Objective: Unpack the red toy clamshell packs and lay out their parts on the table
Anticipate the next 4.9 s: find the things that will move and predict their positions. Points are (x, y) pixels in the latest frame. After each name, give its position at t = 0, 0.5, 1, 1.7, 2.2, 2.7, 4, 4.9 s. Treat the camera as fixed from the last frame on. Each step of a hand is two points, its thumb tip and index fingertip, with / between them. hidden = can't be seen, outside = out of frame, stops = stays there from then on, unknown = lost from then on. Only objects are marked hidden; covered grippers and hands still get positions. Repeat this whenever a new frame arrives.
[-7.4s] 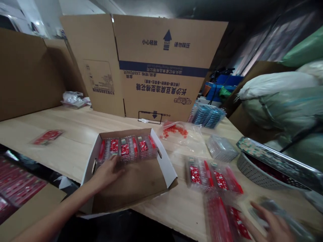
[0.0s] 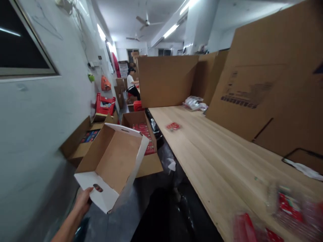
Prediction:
stack of red toy clamshell packs: hidden outside outside (243, 183) (243, 183) (243, 183) (243, 183) (232, 178)
red toy clamshell pack stack, thinning to one: (292, 208) (292, 208) (292, 208) (296, 210) (297, 211) (298, 214) (299, 218) (302, 218)

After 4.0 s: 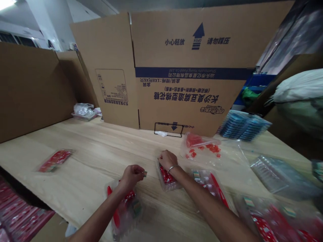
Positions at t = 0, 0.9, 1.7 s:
stack of red toy clamshell packs: (124, 207) (125, 197) (127, 180)
left hand: (149, 174)/(144, 172) (127, 221)/(127, 199) (157, 162)/(160, 163)

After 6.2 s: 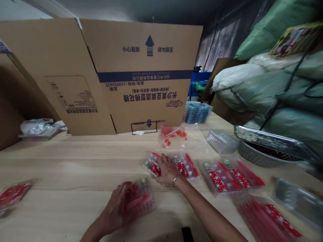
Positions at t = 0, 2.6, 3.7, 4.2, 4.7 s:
red toy clamshell pack: (267, 220) (267, 220) (193, 204) (200, 207) (209, 210)
left hand: (133, 207)/(133, 185) (126, 179)/(125, 164) (125, 173)/(123, 162) unknown
right hand: (156, 180)/(156, 162) (217, 136)/(220, 143) (179, 204)/(177, 204) (191, 213)/(192, 209) (204, 223)/(195, 208)

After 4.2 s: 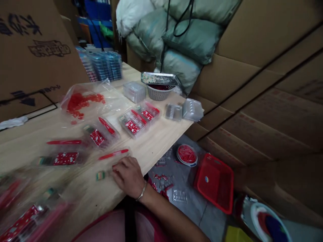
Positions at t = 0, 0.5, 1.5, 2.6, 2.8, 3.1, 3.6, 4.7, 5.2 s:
red toy clamshell pack stack, thinning to one: (63, 154) (63, 154) (63, 154) (63, 154) (53, 166) (50, 169) (59, 175) (41, 186) (55, 175)
red toy clamshell pack: hidden hidden hidden hidden hidden hidden (8, 164) outside outside
red toy clamshell pack: hidden hidden hidden hidden hidden hidden hidden (21, 177) outside
red toy clamshell pack: (113, 165) (125, 158) stops
right hand: (107, 176)/(109, 171) (120, 174)/(110, 169) (11, 237)/(20, 222) (31, 156)/(7, 141) (67, 175)/(41, 156) (57, 174)/(43, 155) (45, 163)/(17, 157) (51, 174)/(41, 164) (74, 178)/(67, 176)

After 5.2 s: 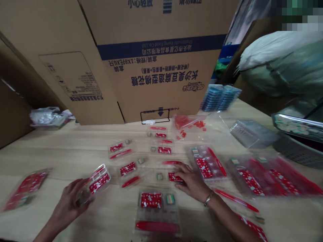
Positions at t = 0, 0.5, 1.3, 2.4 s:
red toy clamshell pack stack, thinning to one: (172, 173) (166, 168) (165, 162) (164, 159)
red toy clamshell pack: (131, 172) (131, 172) (136, 148) (133, 148)
red toy clamshell pack: (94, 184) (108, 160) (105, 150) (100, 183)
left hand: (90, 195)/(92, 179) (106, 167)/(108, 155) (138, 144)/(139, 137) (121, 191)/(119, 175)
right hand: (178, 185)/(173, 178) (175, 177)/(167, 170) (171, 172)/(165, 164) (169, 230)/(155, 193)

